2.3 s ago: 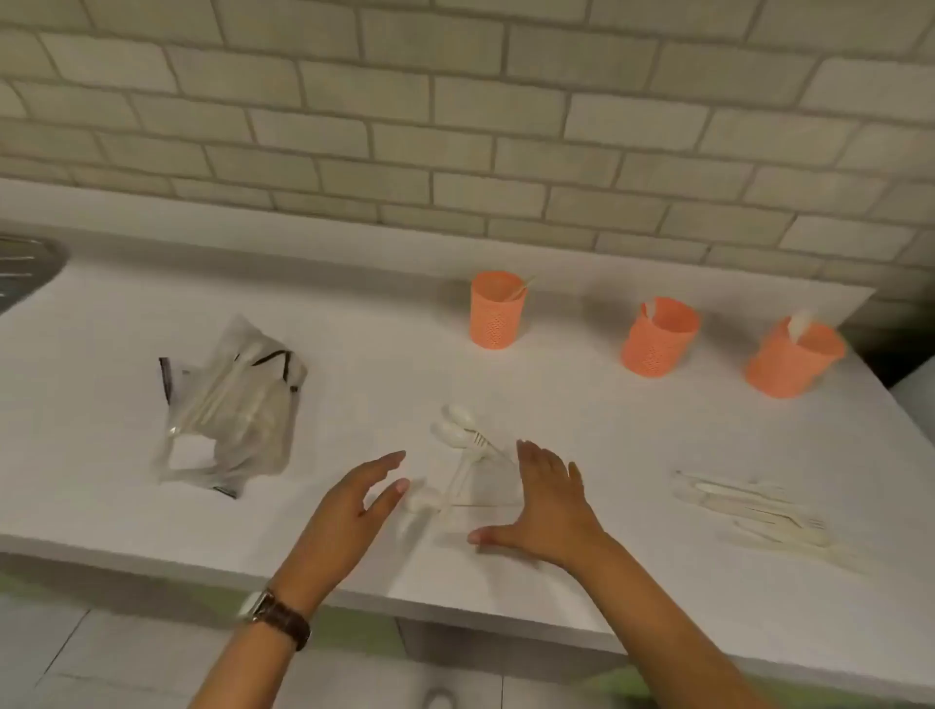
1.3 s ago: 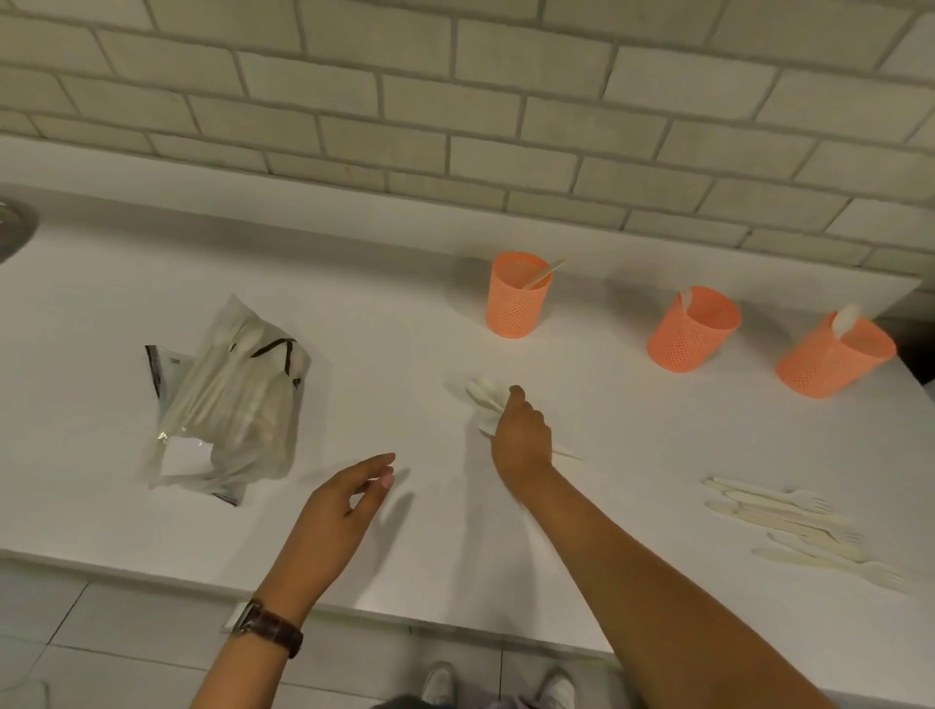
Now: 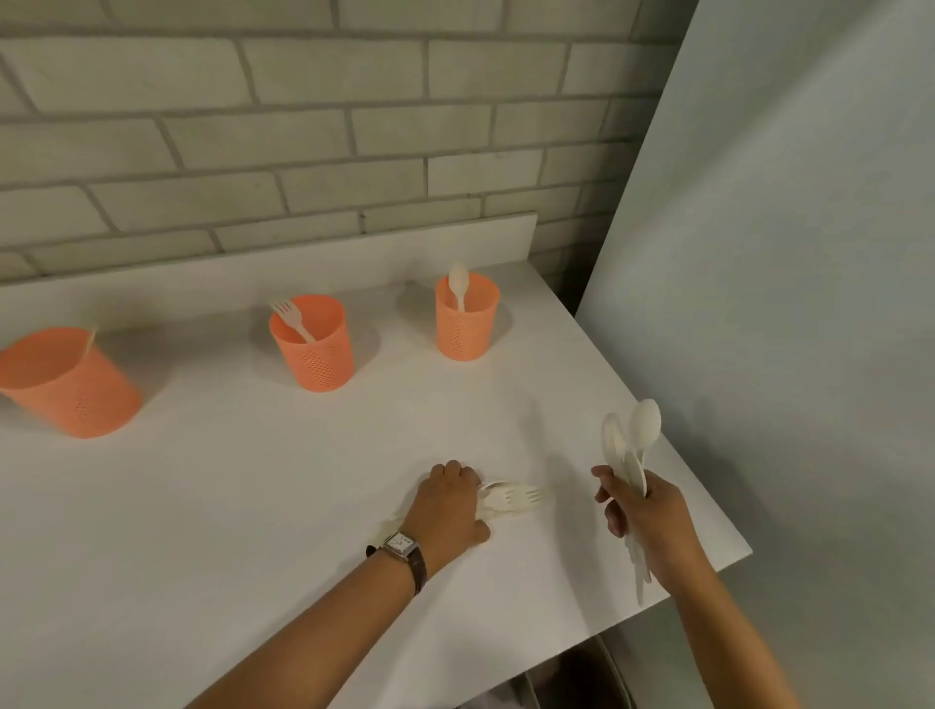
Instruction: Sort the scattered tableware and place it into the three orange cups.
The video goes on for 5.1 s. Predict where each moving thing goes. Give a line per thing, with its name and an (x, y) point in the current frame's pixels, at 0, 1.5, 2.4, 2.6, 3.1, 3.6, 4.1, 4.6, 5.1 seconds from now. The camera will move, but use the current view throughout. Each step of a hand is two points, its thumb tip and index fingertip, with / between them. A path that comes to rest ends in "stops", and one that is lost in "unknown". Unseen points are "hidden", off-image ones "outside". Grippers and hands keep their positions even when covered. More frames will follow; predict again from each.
bunch of white plastic cutlery with spoons: (634, 471) (176, 515) (210, 437) (239, 437) (349, 423) (380, 400) (281, 409) (194, 423) (195, 394)
bunch of white plastic knives and forks: (485, 501) (101, 505) hidden hidden hidden hidden hidden hidden hidden
white plastic fork: hidden hidden (186, 392) (211, 389) (193, 297) (296, 305) (272, 299) stops
white plastic knife: hidden (167, 382) (224, 323) (257, 326) (345, 322) (369, 312) (249, 331) outside outside
left hand: (484, 517)/(475, 474) (188, 466)/(223, 422) (145, 369)/(133, 351) (197, 384)/(178, 385) (194, 292)/(194, 293) (291, 305)/(277, 294) (253, 363)/(235, 370) outside (48, 355)/outside
right hand: (601, 470)/(595, 486) (97, 568)/(132, 503) (161, 440)/(182, 440) (195, 433)/(206, 446) (312, 407)/(314, 421) (341, 392)/(346, 418) (233, 415)/(263, 437) (142, 429)/(165, 445) (153, 400)/(171, 412)

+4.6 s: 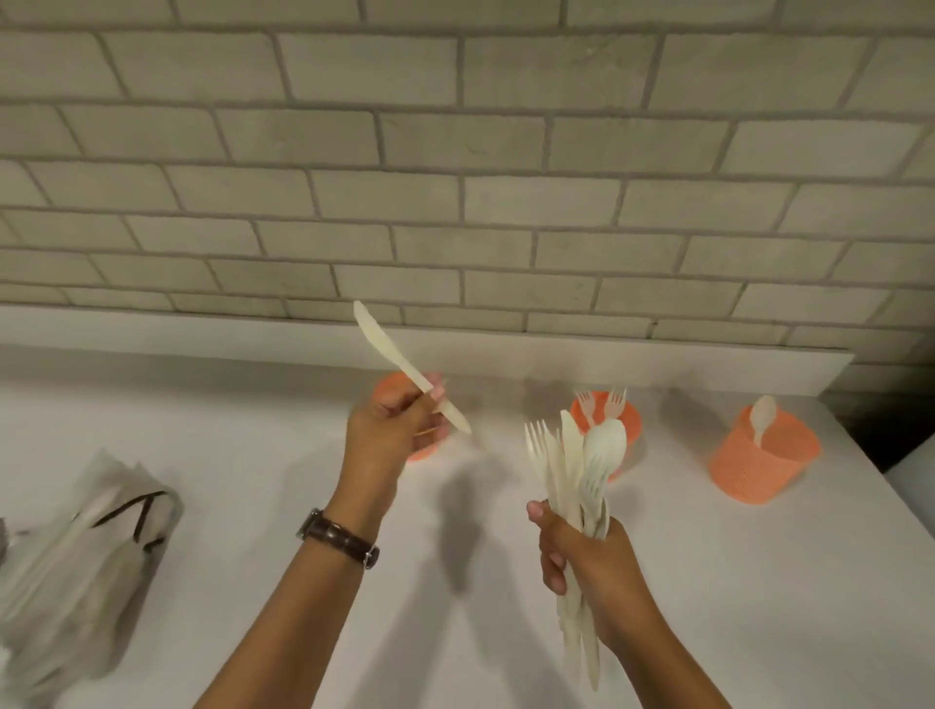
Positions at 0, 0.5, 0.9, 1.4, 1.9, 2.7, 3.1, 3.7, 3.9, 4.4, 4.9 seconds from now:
bunch of white plastic cutlery with spoons: (577, 519) (579, 493) (578, 493) (573, 498) (578, 503) (594, 501) (605, 494) (622, 485) (630, 483) (621, 488) (591, 483)
white plastic knife: (412, 371) (419, 395) stops
bunch of white plastic knives: hidden hidden hidden hidden (557, 513) (549, 489) (546, 494) (545, 489) (549, 489) (551, 498) (515, 474)
left hand: (438, 394)/(442, 384) (415, 396)/(373, 378) (583, 507)/(575, 504) (574, 511)/(560, 495) (580, 516)/(569, 513) (563, 489)/(578, 475) (552, 473)/(566, 463) (549, 470)/(565, 459) (548, 476)/(566, 447) (555, 480)/(576, 477) (519, 456)/(531, 457)
right hand: (526, 504)/(534, 523) (533, 480)/(541, 494) (529, 509)/(537, 506) (523, 543)/(514, 498) (528, 532)/(522, 504) (522, 532)/(519, 491) (534, 483)/(534, 490) (554, 478)/(553, 474) (552, 473)/(565, 475) (538, 486)/(551, 479) (543, 459)/(533, 479)

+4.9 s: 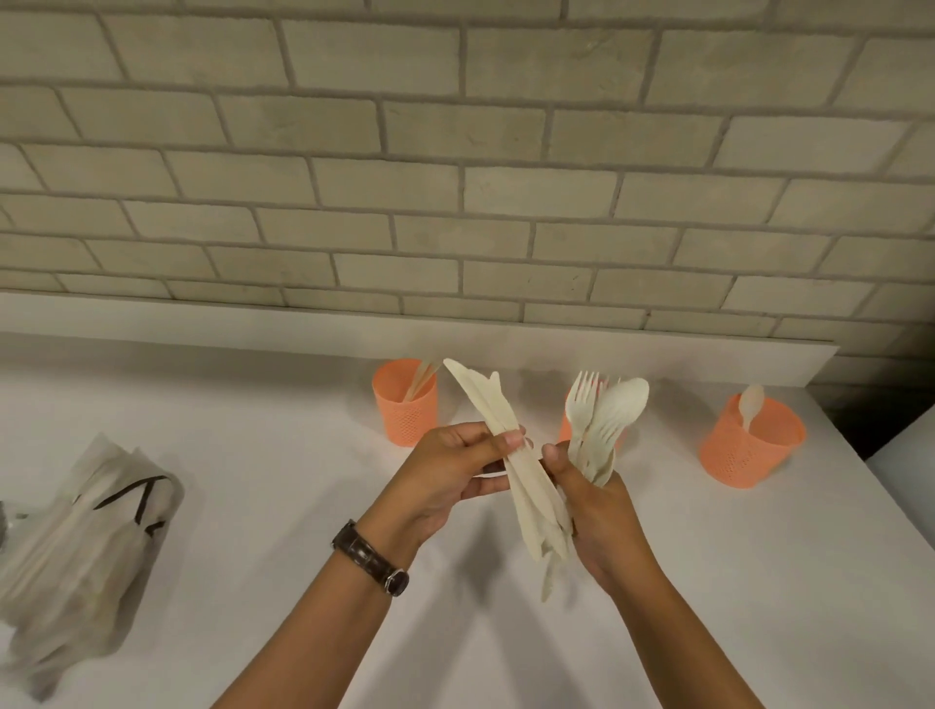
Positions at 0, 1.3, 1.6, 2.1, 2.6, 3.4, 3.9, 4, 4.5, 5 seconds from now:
bunch of white plastic cutlery with spoons: (589, 460) (615, 480) (644, 503) (757, 529) (806, 494) (759, 485) (757, 498) (766, 497) (745, 483) (567, 468)
bunch of white plastic knives: (516, 453) (394, 375) stops
pair of white plastic forks: hidden (591, 457) (603, 475) (619, 376) (651, 399) (651, 399) (651, 399) (651, 399) hidden hidden
white plastic fork: hidden hidden (638, 506) (735, 527) (764, 500) (717, 504) (628, 376) (600, 352) (599, 399) (599, 399)
white plastic knife: hidden hidden hidden hidden hidden hidden (712, 512) (720, 509) (712, 526) (552, 523)
left hand: (520, 435)/(532, 436) (475, 383)/(479, 373) (616, 482)/(604, 514) (621, 372)/(628, 371) (602, 403)/(578, 384) (751, 505)/(755, 492) (638, 372)/(654, 372) (612, 346)/(614, 345) (637, 432)/(635, 434) (544, 494)/(551, 505)
right hand: (543, 437)/(533, 458) (562, 487)/(561, 474) (575, 509)/(576, 493) (709, 494)/(665, 505) (720, 493)/(742, 506) (689, 508)/(701, 484) (690, 494)/(684, 491) (711, 480)/(688, 495) (713, 503)/(687, 491) (545, 485)/(530, 471)

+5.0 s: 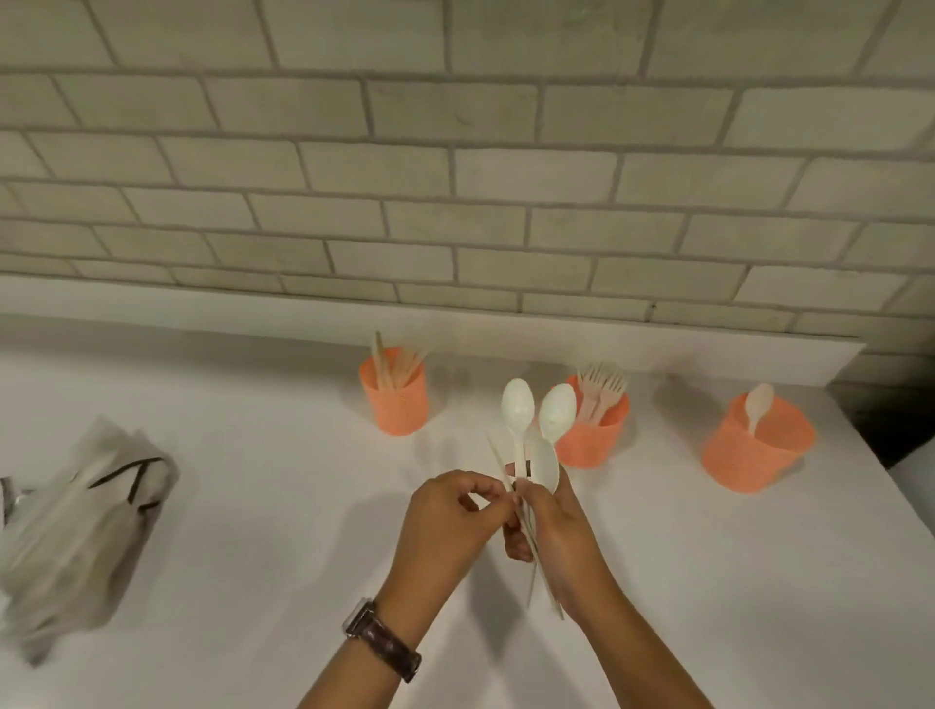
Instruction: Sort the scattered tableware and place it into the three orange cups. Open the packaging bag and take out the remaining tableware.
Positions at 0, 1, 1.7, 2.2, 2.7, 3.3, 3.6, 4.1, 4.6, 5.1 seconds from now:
bunch of white plastic cutlery with spoons: (535, 468) (562, 475) (897, 357) (765, 413) (773, 415) stops
white plastic knife: (524, 523) (393, 359) hidden hidden hidden hidden hidden hidden hidden hidden
translucent zip bag of cutlery: (80, 538) (80, 538) (80, 538) (80, 538) (80, 538) (80, 538) (80, 538) outside (95, 529) (109, 503)
left hand: (513, 494)/(517, 505) (421, 382)/(424, 372) (624, 435)/(644, 430) (636, 440)/(658, 432) (464, 458)/(483, 453) (46, 527)/(60, 520) outside (32, 426)/(54, 425) (72, 458)/(85, 422) (6, 480)/outside
right hand: (518, 484)/(503, 469) (532, 496)/(520, 453) (872, 367)/(879, 352) (776, 414)/(780, 401) (673, 433)/(664, 410) (222, 551)/(202, 542) (180, 565)/(154, 557) (205, 525)/(173, 516) (189, 380)/(172, 375) (250, 366)/(234, 362)

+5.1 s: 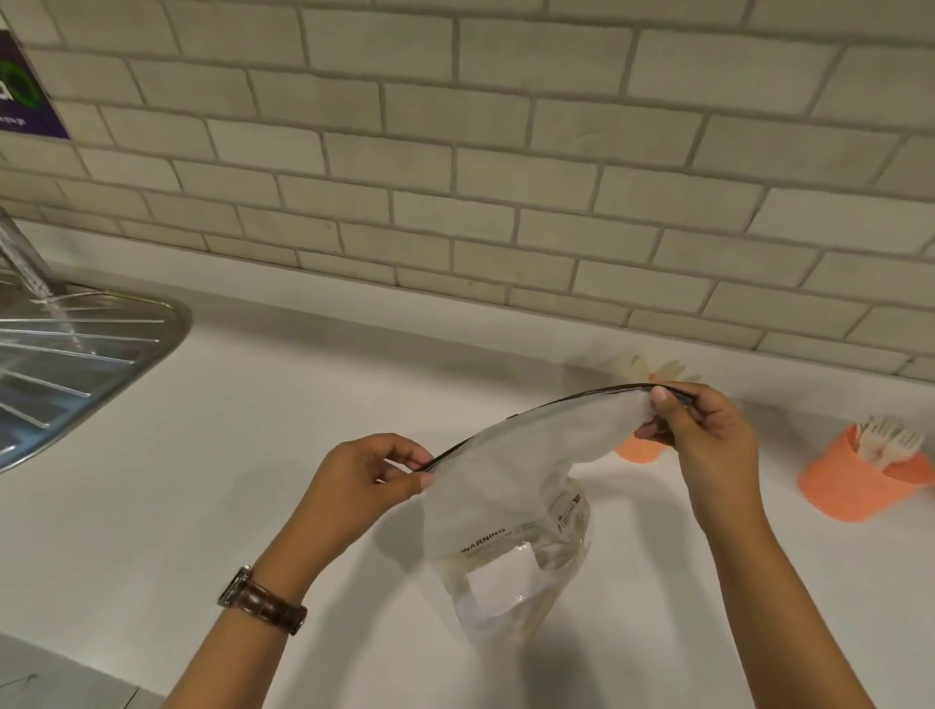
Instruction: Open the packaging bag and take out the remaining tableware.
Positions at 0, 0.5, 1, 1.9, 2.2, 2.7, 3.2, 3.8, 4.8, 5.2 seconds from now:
translucent zip bag of cutlery: (511, 512) (465, 502) (451, 423) (453, 463) (436, 477) (437, 487) (425, 487) (424, 505) (437, 469) (427, 484)
left hand: (434, 477)/(433, 466) (363, 400)/(372, 389) (377, 278)/(380, 267) (341, 402)/(340, 402) (331, 398)/(370, 391) (332, 421)/(323, 396) (314, 441)/(369, 418) (315, 424)/(364, 428) (308, 432)/(359, 410) (317, 494)/(361, 439)
right hand: (657, 390)/(651, 386) (451, 397)/(460, 387) (526, 364)/(542, 360) (557, 448)/(564, 453) (527, 474)/(523, 447) (538, 468)/(555, 464) (500, 470)/(498, 444) (514, 481)/(502, 474) (533, 461)/(524, 474) (494, 493)/(500, 455)

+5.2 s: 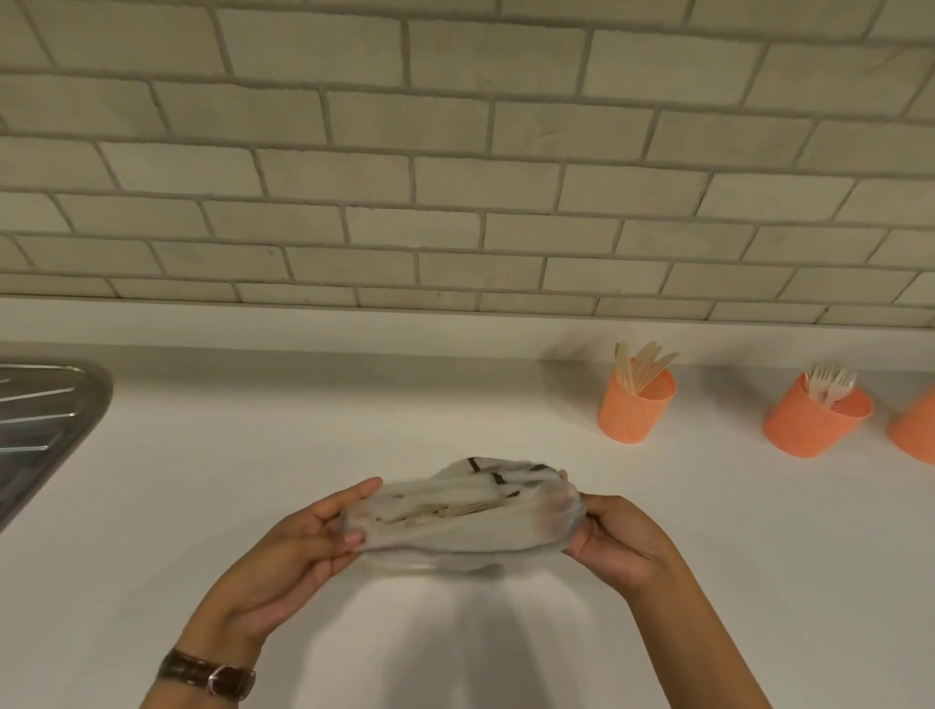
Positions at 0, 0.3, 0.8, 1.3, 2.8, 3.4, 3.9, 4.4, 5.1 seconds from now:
translucent zip bag of cutlery: (460, 516) (462, 528) (465, 514) (502, 512) (487, 531) (475, 529) (513, 539) (513, 523) (517, 524)
left hand: (377, 566)/(393, 487) (381, 519)/(381, 473) (387, 537)/(416, 446) (485, 580)/(430, 474) (402, 508)/(427, 502) (421, 468)/(462, 476) (508, 585)/(479, 486) (444, 505)/(465, 433) (452, 529)/(433, 443)
right hand: (566, 519)/(538, 472) (541, 520)/(555, 490) (560, 488)/(544, 484) (557, 442)/(537, 442) (572, 474)/(580, 486) (536, 517)/(555, 453) (528, 458)/(518, 441) (541, 548)/(546, 513) (505, 555)/(519, 496)

